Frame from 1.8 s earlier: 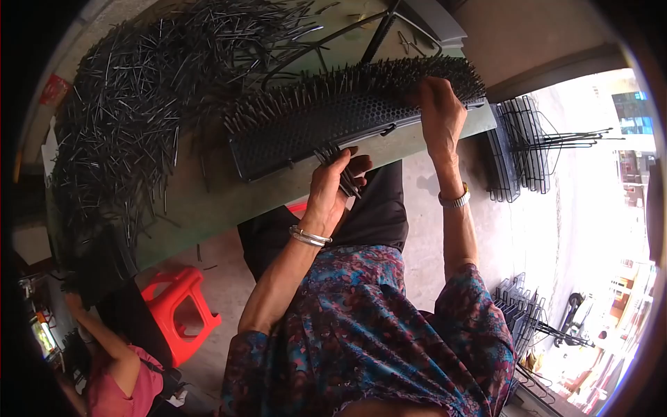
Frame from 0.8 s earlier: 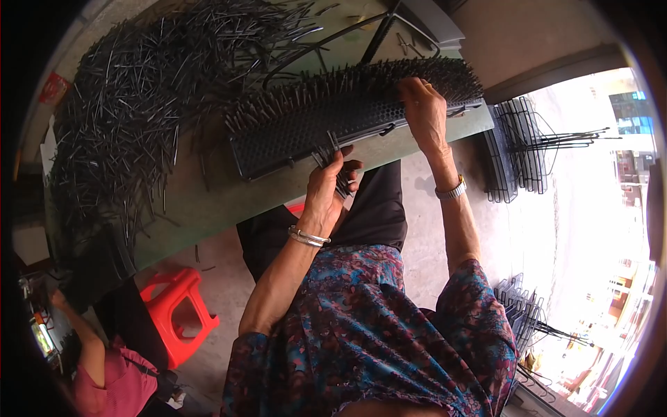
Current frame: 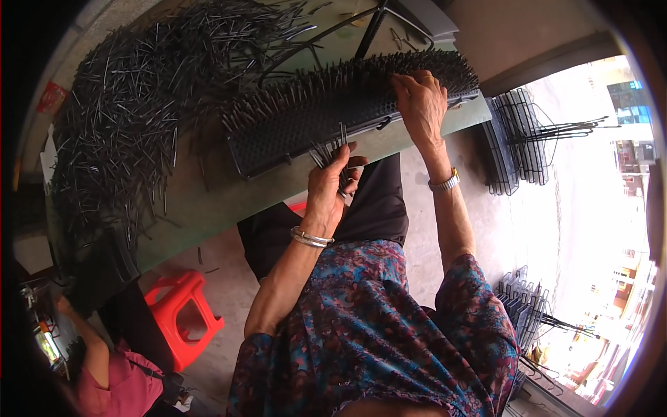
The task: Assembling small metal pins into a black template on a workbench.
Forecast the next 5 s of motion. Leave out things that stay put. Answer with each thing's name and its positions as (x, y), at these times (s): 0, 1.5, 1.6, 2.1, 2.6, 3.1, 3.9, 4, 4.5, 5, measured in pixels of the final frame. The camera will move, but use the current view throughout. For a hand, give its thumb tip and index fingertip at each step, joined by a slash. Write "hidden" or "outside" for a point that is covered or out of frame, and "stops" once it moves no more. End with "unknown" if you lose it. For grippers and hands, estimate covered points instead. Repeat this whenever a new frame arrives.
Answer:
small bunch of black metal pins: (335, 161) (339, 169) (333, 168) (323, 166) (322, 165) (323, 159) (339, 158) (340, 158) (343, 165) (332, 166)
black metal pin pair: hidden (365, 154) (372, 144) (414, 98) hidden hidden hidden hidden hidden hidden
black metal pin pair: hidden hidden hidden hidden hidden hidden hidden hidden (361, 147) (378, 147)
left hand: (345, 145)/(355, 147) (362, 157)/(363, 156) (348, 148)/(355, 150) (329, 143)/(338, 143) (323, 146)/(334, 145) (334, 147)/(346, 149) (351, 153)/(362, 155) (352, 152)/(362, 155) (358, 154)/(368, 160) (347, 149)/(364, 158)
right hand: (398, 81)/(398, 75) (369, 140)/(368, 139) (392, 122)/(390, 123) (418, 82)/(418, 79) (415, 83)/(414, 79) (415, 82)/(414, 78) (405, 82)/(409, 78) (402, 85)/(405, 80) (369, 135)/(368, 124) (397, 132)/(392, 131)

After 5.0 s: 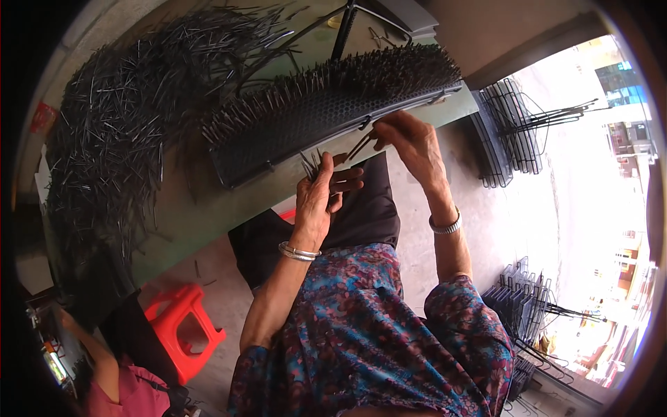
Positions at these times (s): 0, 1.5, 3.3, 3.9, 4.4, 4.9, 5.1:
small bunch of black metal pins: (315, 170) (324, 155) (306, 159) (312, 159) (319, 155) (333, 169) (336, 169)
black metal pin pair: hidden hidden hidden hidden (325, 145) (347, 157) (350, 158)
left hand: (328, 151)/(348, 160) (330, 152)/(347, 157) (316, 148)/(331, 158) (317, 154)/(333, 159) (324, 154)/(341, 161) (344, 161)/(360, 169) (347, 163)/(362, 175)
right hand: (377, 130)/(374, 130) (382, 100)/(388, 85) (401, 91)/(404, 86) (393, 92)/(395, 89) (380, 89)/(382, 76) (354, 149)/(348, 145) (362, 149)/(354, 147)

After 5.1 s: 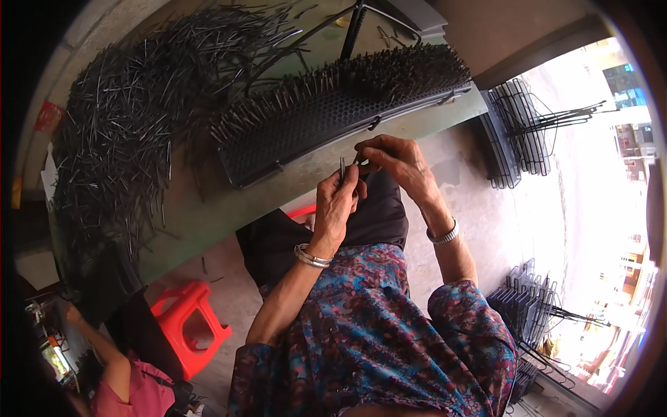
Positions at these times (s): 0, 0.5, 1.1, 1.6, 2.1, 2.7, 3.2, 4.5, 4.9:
small bunch of black metal pins: (343, 170) (333, 161) (327, 151) (337, 150) (351, 157) hidden hidden hidden hidden
black metal pin pair: (357, 160) (366, 146) hidden hidden hidden hidden hidden hidden hidden
left hand: (354, 164)/(369, 176) (343, 153)/(358, 165) (330, 151)/(349, 160) (339, 153)/(358, 164) (351, 158)/(369, 170) (383, 173)/(366, 169) (492, 313)/(413, 291) (459, 354)/(399, 366) (467, 347)/(447, 345)
right hand: (369, 151)/(362, 148) (389, 129)/(383, 125) (383, 73)/(382, 68) (370, 79)/(368, 70) (355, 144)/(350, 141) (412, 93)/(409, 87) (393, 79)/(390, 73) (395, 73)/(391, 67) (395, 73)/(387, 65)

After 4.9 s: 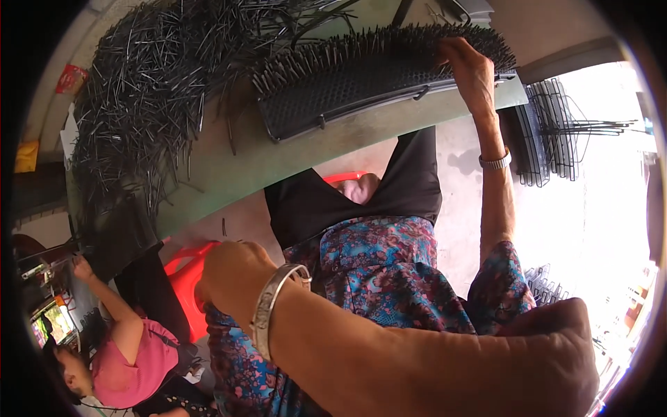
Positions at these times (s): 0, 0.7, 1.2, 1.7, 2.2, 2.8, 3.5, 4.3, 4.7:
left hand: (517, 320)/(506, 313) (411, 189)/(380, 195) (355, 197)/(334, 212) (364, 192)/(341, 207) (367, 196)/(347, 208) (261, 154)/(279, 159) (173, 111)/(172, 108) (217, 35)/(216, 45) (224, 34)/(218, 48)
right hand: (448, 45)/(440, 36) (443, 47)/(437, 41) (438, 53)/(434, 45) (427, 53)/(425, 43) (424, 47)/(424, 40) (331, 45)/(324, 39) (220, 39)/(258, 28) (241, 24)/(253, 25) (243, 15)/(251, 24)

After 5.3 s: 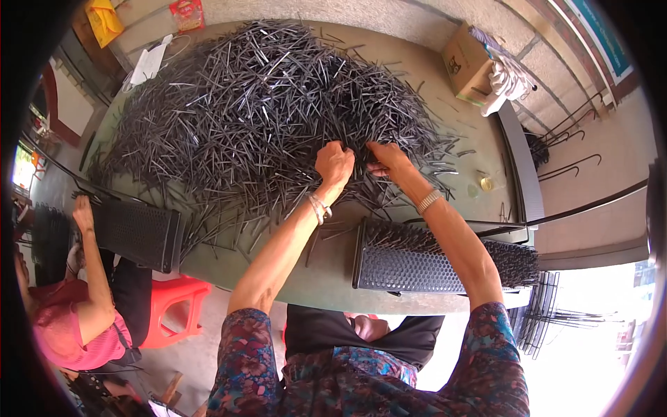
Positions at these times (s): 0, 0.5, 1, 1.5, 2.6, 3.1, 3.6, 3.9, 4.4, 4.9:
thick bundle of black metal pins: hidden hidden (354, 152) (352, 160) (305, 113) (271, 142) (267, 170) (294, 169) (307, 183) (304, 193)
left hand: (349, 146)/(341, 150) (339, 135)/(330, 145) (347, 142)/(341, 142) (341, 123)/(350, 138) (292, 81)/(294, 86) (260, 107)/(265, 111) (281, 159)/(279, 161) (312, 176)/(307, 178) (315, 193)/(300, 180) (319, 198)/(308, 182)
right hand: (368, 138)/(369, 151) (365, 133)/(369, 147) (359, 146)/(367, 154) (344, 169)/(357, 147) (310, 239)/(280, 212) (339, 141)/(315, 119) (322, 240)/(309, 232) (344, 185)/(340, 171) (279, 192)/(310, 167) (289, 184)/(297, 175)

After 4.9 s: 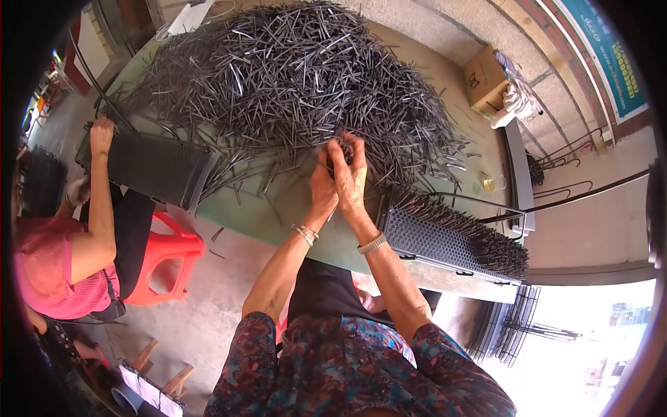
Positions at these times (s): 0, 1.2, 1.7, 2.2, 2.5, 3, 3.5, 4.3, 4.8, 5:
thick bundle of black metal pins: (343, 154) (337, 176) (337, 169) (339, 168) (347, 167) (344, 162) (331, 165) (344, 173) (339, 165) (331, 165)
left hand: (355, 161)/(345, 147) (349, 179)/(338, 163) (351, 174)/(342, 161) (354, 162)/(348, 159) (357, 157)/(354, 153) (339, 133)/(349, 137) (331, 139)/(335, 144) (348, 149)/(354, 153) (339, 139)/(345, 144) (330, 139)/(334, 144)
right hand: (334, 142)/(340, 138) (355, 151)/(342, 149) (346, 151)/(338, 146) (367, 130)/(361, 125) (368, 133)/(359, 130) (384, 142)/(373, 137) (401, 121)/(387, 121) (360, 146)/(354, 139) (360, 156)/(354, 143) (360, 166)/(355, 152)

